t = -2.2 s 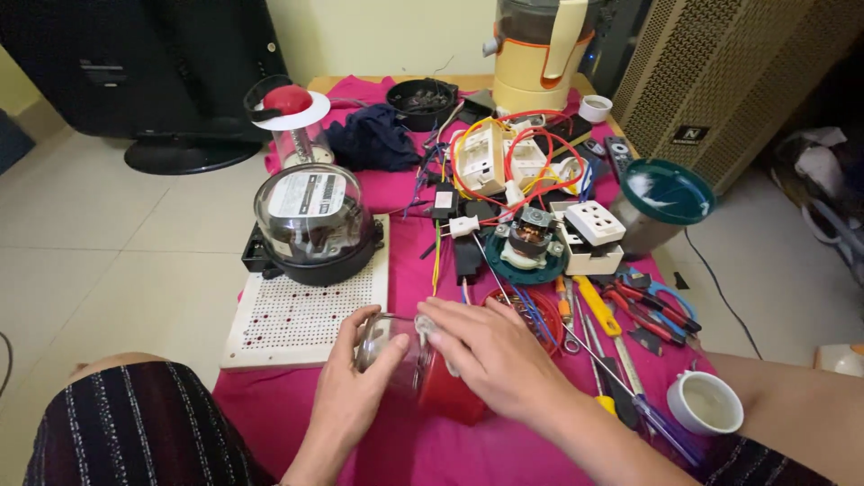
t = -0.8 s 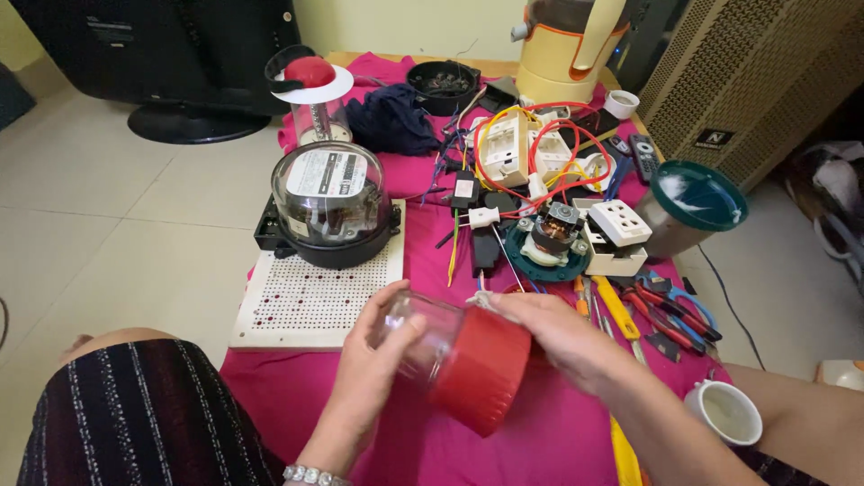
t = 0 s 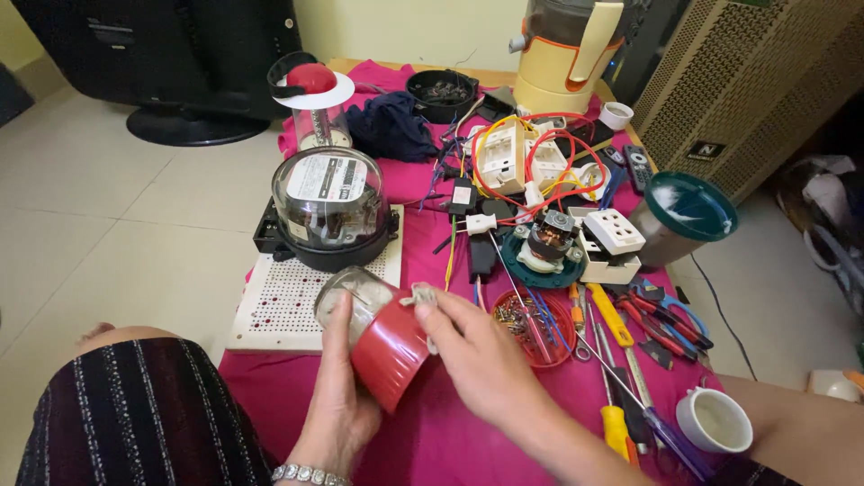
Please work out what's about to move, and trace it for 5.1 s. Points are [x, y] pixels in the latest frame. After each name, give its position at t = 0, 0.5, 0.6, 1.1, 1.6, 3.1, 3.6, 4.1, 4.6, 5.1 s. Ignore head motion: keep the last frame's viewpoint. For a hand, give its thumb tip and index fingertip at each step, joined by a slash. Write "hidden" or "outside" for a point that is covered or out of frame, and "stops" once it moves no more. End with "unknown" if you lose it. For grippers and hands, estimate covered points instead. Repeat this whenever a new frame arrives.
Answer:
small clear blender jar with red base: [375, 333] [362, 330] [368, 332] [363, 323] [395, 334] [358, 318] [379, 323] [370, 322] [382, 324] [356, 312]
small crumpled gray wiping rag: [423, 297] [393, 308] [403, 294] [390, 321] [437, 290] [403, 295] [441, 281] [421, 296] [417, 278] [376, 295]
left hand: [341, 300]/[378, 297] [344, 304]/[335, 288] [349, 304]/[345, 292] [340, 302]/[337, 288] [346, 303]/[373, 288] [309, 295]/[359, 282] [340, 299]/[355, 283] [327, 298]/[348, 281] [341, 300]/[351, 283] [319, 299]/[335, 287]
right hand: [428, 313]/[417, 302] [386, 331]/[408, 279] [394, 306]/[412, 275] [371, 372]/[403, 292] [450, 269]/[417, 303] [412, 315]/[409, 281] [438, 282]/[424, 238] [419, 323]/[411, 278] [432, 284]/[415, 277] [371, 373]/[368, 303]

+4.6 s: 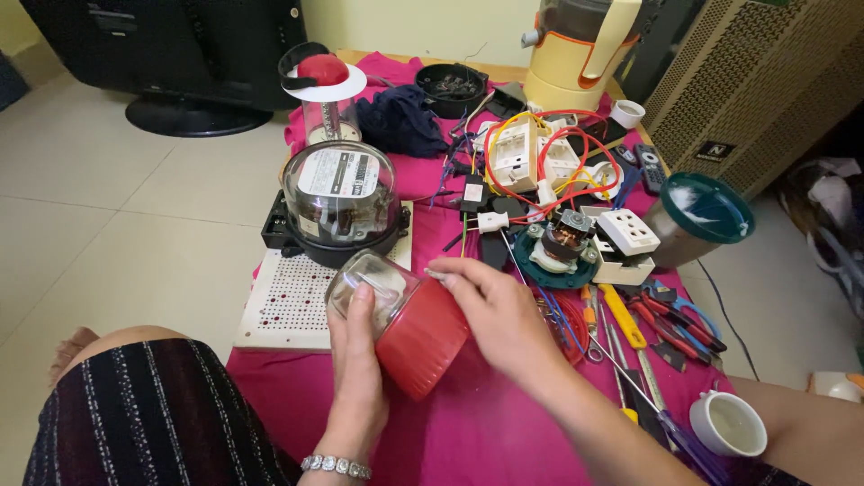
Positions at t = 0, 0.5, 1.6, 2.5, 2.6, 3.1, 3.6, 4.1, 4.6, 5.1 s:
small clear blender jar with red base: [398, 320] [372, 307] [368, 311] [392, 318] [390, 318] [416, 309] [392, 324] [392, 329] [375, 325] [396, 334]
small crumpled gray wiping rag: [436, 274] [399, 291] hidden hidden hidden hidden hidden hidden hidden hidden
left hand: [359, 295]/[366, 278] [336, 294]/[350, 281] [335, 290]/[372, 278] [346, 290]/[378, 280] [346, 289]/[377, 282] [368, 288]/[396, 272] [341, 286]/[366, 280] [325, 289]/[356, 277] [327, 285]/[345, 271] [339, 289]/[368, 276]
right hand: [452, 281]/[433, 273] [394, 371]/[391, 299] [371, 396]/[382, 281] [445, 354]/[410, 271] [457, 349]/[413, 265] [470, 320]/[455, 299] [447, 338]/[428, 274] [486, 320]/[430, 322] [430, 350]/[404, 287] [451, 302]/[419, 276]

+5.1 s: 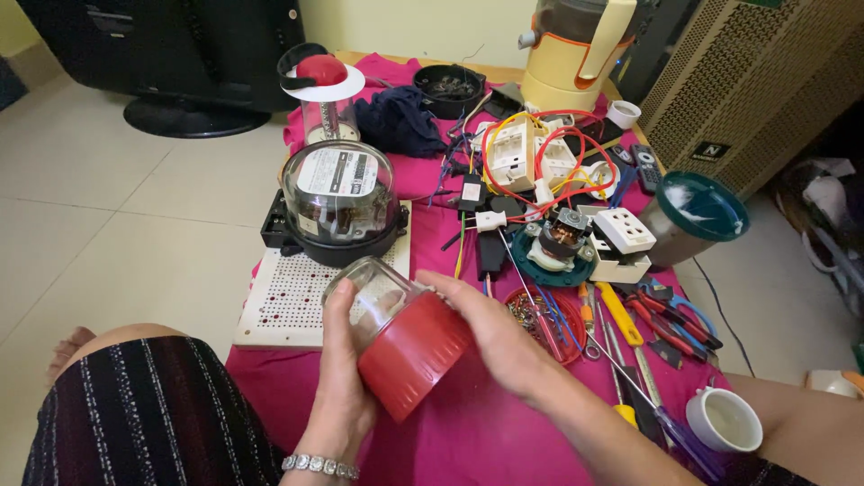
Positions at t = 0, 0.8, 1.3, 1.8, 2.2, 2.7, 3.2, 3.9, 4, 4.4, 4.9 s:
small clear blender jar with red base: [397, 333] [416, 305] [378, 318] [391, 314] [388, 312] [376, 320] [396, 309] [366, 313] [380, 314] [380, 310] [396, 313]
small crumpled gray wiping rag: hidden hidden [397, 289] [428, 286] [451, 284] [452, 322] [453, 357] [391, 300] [408, 293] [459, 273] [451, 286]
left hand: [339, 290]/[368, 277] [340, 277]/[390, 267] [337, 285]/[386, 283] [334, 284]/[374, 280] [338, 281]/[375, 276] [350, 282]/[384, 285] [336, 284]/[371, 273] [329, 288]/[366, 289] [340, 289]/[370, 278] [320, 286]/[363, 276] [350, 292]/[375, 275]
right hand: [452, 301]/[419, 276] [482, 287]/[456, 258] [437, 315]/[394, 270] [462, 374]/[420, 320] [448, 325]/[432, 260] [400, 321]/[392, 268] [476, 302]/[418, 331] [402, 347]/[388, 279] [422, 305]/[406, 257] [480, 271]/[456, 255] [460, 270]/[436, 261]

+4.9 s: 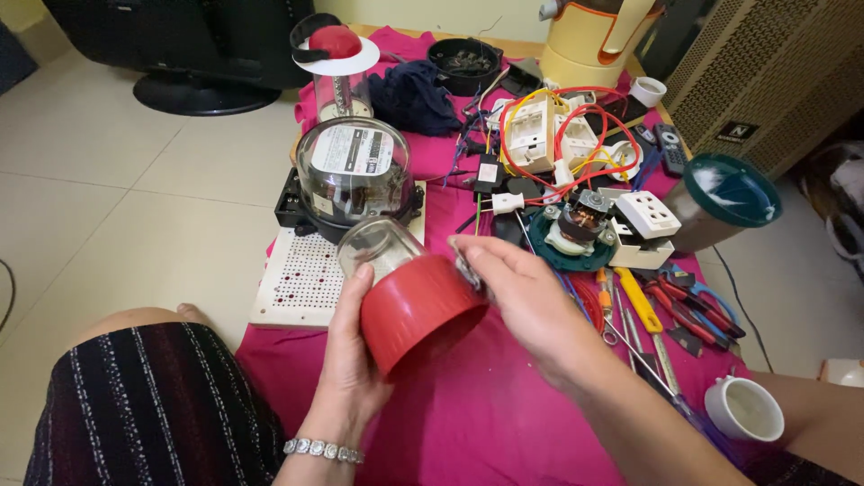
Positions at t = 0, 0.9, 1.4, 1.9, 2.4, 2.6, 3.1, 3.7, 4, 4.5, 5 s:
small clear blender jar with red base: [409, 296] [397, 303] [384, 295] [374, 272] [380, 280] [382, 282] [382, 284] [392, 284] [389, 281] [395, 289] [400, 287]
small crumpled gray wiping rag: [466, 269] [423, 286] [436, 298] [445, 307] [449, 276] [443, 277] [445, 273] [464, 243] [459, 258] [467, 248] [462, 248]
left hand: [363, 272]/[387, 257] [378, 284]/[370, 243] [320, 277]/[365, 260] [313, 274]/[357, 246] [332, 274]/[376, 257] [335, 275]/[383, 258] [340, 279]/[384, 262] [340, 275]/[385, 258] [328, 273]/[377, 252] [351, 275]/[392, 263] [356, 275]/[400, 263]
right hand: [477, 253]/[451, 243] [431, 294]/[423, 272] [454, 303]/[445, 295] [448, 310]/[441, 298] [461, 281]/[457, 264] [456, 282]/[454, 285] [436, 278]/[457, 273] [455, 252]/[455, 223] [469, 274]/[454, 244] [461, 255]/[467, 242] [457, 256]/[467, 225]

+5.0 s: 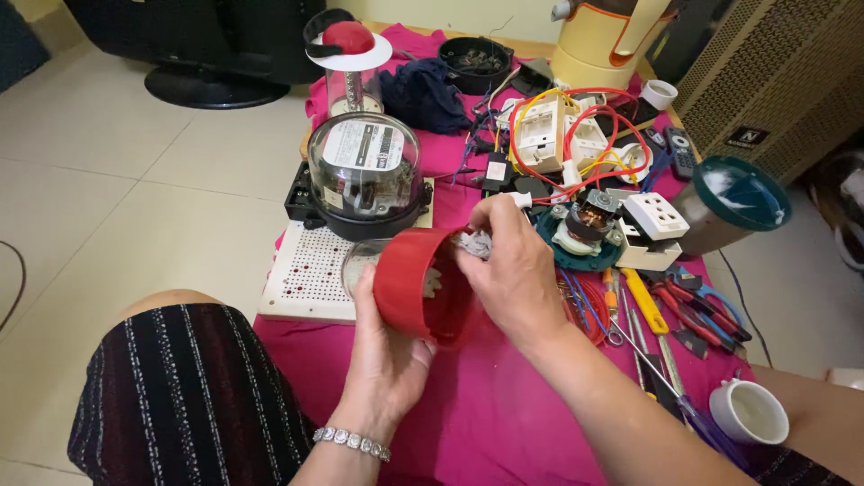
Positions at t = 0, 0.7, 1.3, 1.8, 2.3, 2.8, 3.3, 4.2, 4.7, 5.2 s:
small crumpled gray wiping rag: [473, 243] [500, 241] [442, 242] [467, 251] [490, 259] [454, 251] [447, 256] [431, 267] [430, 261] [429, 255]
left hand: [366, 268]/[409, 257] [354, 266]/[398, 249] [367, 266]/[361, 250] [391, 276]/[367, 242] [375, 267]/[400, 258] [388, 274]/[387, 252] [394, 279]/[370, 243] [367, 263]/[411, 263] [361, 269]/[393, 257] [359, 265]/[407, 261]
right hand: [466, 251]/[478, 221] [504, 242]/[493, 228] [463, 260]/[453, 238] [463, 252]/[444, 248] [505, 265]/[478, 243] [477, 254]/[464, 256] [433, 290]/[426, 278] [441, 281]/[433, 270] [470, 253]/[447, 254] [437, 282]/[432, 255]

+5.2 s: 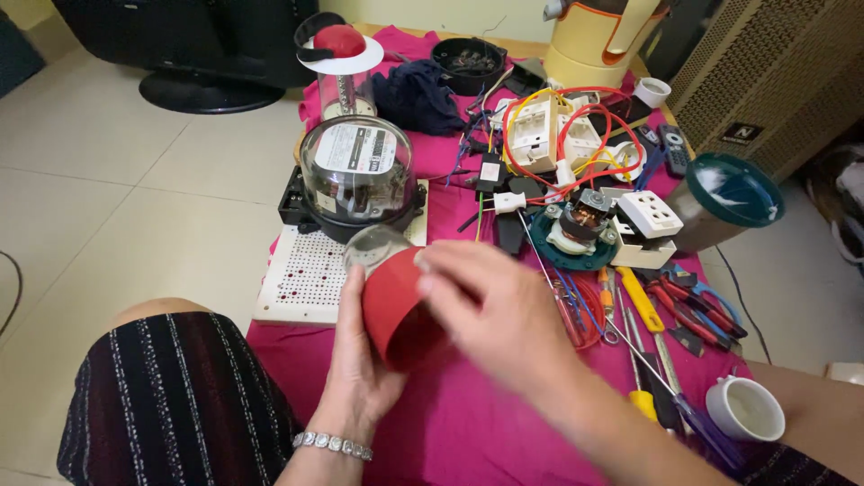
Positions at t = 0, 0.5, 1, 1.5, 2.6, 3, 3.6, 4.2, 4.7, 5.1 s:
small clear blender jar with red base: [396, 293] [389, 290] [389, 283] [365, 266] [342, 280] [351, 288] [364, 283] [379, 286] [395, 286] [380, 288]
small crumpled gray wiping rag: [421, 259] [427, 259] [419, 303] [414, 331] [379, 337] [404, 257] [421, 246] [410, 246] [420, 232] [448, 330]
left hand: [353, 270]/[401, 265] [344, 272]/[387, 259] [332, 273]/[374, 257] [357, 274]/[336, 257] [326, 269]/[336, 271] [338, 272]/[320, 282] [353, 273]/[328, 276] [372, 274]/[329, 275] [369, 277]/[363, 249] [310, 277]/[367, 251]
right hand: [430, 286]/[425, 260] [434, 324]/[428, 260] [494, 258]/[426, 276] [493, 294]/[408, 327] [398, 348]/[387, 333] [416, 260]/[416, 249] [439, 242]/[434, 236] [427, 253]/[427, 247] [451, 238]/[436, 239] [448, 311]/[431, 330]

